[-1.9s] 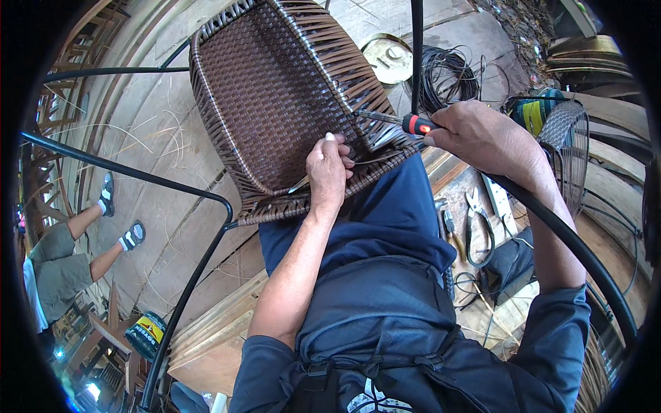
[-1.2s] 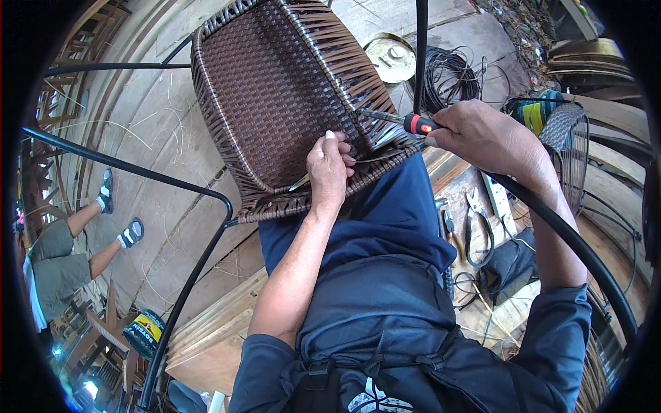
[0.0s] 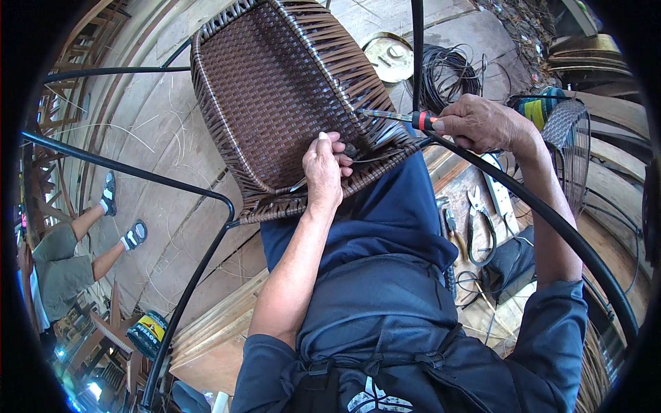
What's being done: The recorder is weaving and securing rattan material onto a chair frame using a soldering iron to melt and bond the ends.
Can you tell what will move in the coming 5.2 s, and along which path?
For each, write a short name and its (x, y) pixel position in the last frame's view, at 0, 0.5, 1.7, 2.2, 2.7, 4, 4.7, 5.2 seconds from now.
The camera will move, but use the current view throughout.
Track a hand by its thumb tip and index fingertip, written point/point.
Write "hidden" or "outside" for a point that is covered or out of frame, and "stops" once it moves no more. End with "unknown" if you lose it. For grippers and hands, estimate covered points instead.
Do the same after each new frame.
red and black soldering iron: (421, 121) (420, 119) (519, 108) (539, 146) (424, 74) (406, 78) stops
pliers with yellow and black handles: (453, 229) (453, 229) (453, 229) (453, 229) (453, 229) (453, 229) (458, 221) (463, 214)
left hand: (322, 134)/(339, 136) (318, 135)/(335, 137) (357, 109)/(358, 105) (363, 152)/(343, 134) (324, 193)/(315, 185) (324, 187)/(318, 180) (331, 184)/(324, 177) (330, 181)/(325, 176)
right hand: (456, 142)/(440, 129) (434, 125)/(449, 139) (498, 131)/(495, 128) (526, 147)/(517, 138) (422, 90)/(425, 86) (467, 196)/(468, 196) (440, 242)/(440, 238) (449, 239)/(443, 226)

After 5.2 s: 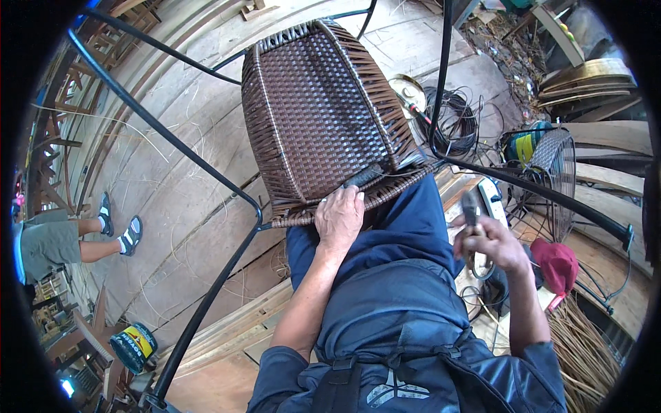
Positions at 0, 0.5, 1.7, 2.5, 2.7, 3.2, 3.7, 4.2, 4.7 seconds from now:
red and black soldering iron: (419, 114) (419, 114) (419, 114) (419, 114) (419, 114) (419, 114) (419, 114) (422, 113) (447, 126)
pliers with yellow and black handles: (472, 222) (408, 126) (413, 135) (413, 138) (412, 143) (475, 227) (451, 246) (451, 239) (451, 239)
right hand: (466, 237)/(459, 229) (431, 135)/(429, 134) (436, 137)/(436, 137) (435, 143)/(435, 145) (433, 149)/(433, 151) (476, 240)/(479, 237) (454, 253)/(454, 248) (437, 128)/(443, 126) (451, 138)/(454, 141)

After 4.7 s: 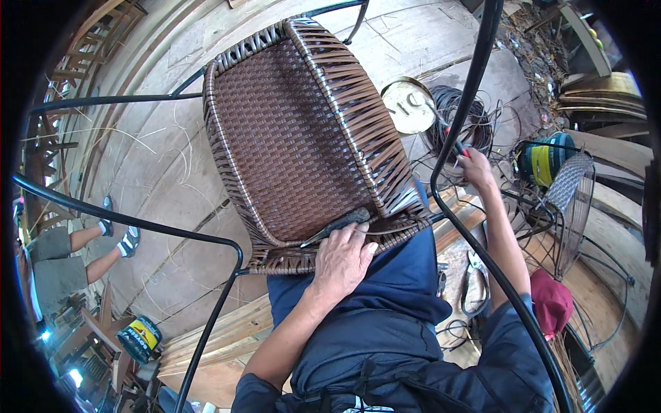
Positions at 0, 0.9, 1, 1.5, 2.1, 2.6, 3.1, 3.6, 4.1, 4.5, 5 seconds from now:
red and black soldering iron: (456, 146) (504, 186) (495, 183) (475, 186) (468, 184) (468, 184) (468, 185) (470, 187) (472, 188) (510, 180) (525, 221)
left hand: (376, 247)/(365, 226) (406, 227)/(397, 242) (404, 227)/(394, 242) stops
right hand: (460, 157)/(464, 160) (539, 188)/(531, 172) (526, 184)/(518, 170) (493, 180)/(496, 169) (487, 178)/(490, 167) (488, 178)/(489, 166) (488, 180)/(489, 167) (492, 184)/(492, 168) (495, 183)/(496, 169) (531, 183)/(538, 173) (543, 245)/(542, 220)

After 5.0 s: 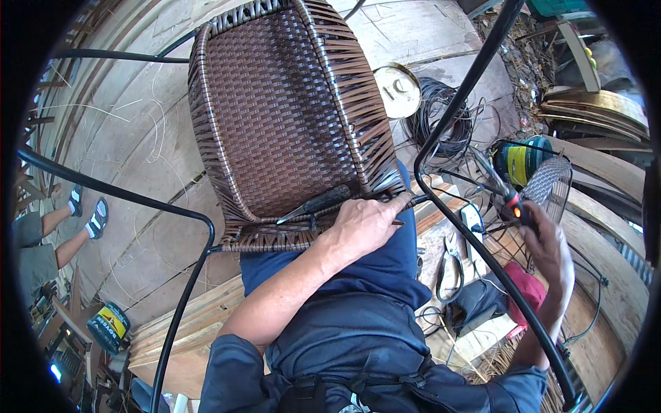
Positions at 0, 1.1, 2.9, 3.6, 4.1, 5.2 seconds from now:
brown woven rattan chair with black metal frame: (286, 124) (285, 128) (288, 119) (296, 128) stops
red and black soldering iron: (511, 203) (471, 283) (453, 213) (441, 229) stops
left hand: (395, 224)/(402, 197) (339, 212)/(339, 201) (370, 212)/(366, 200) (384, 207)/(381, 202) stops
right hand: (524, 231)/(523, 208) (472, 325)/(485, 287) (457, 230)/(477, 209) (445, 242)/(455, 231) (443, 240)/(453, 229) (445, 246)/(457, 233)

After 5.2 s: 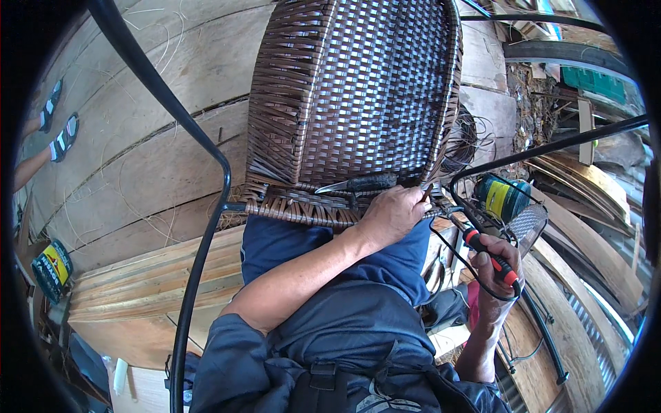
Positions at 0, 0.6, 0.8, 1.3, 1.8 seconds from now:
right hand: (479, 256)/(490, 248) (475, 260)/(487, 253) (475, 262)/(487, 254) (472, 264)/(484, 256) (469, 267)/(482, 260)

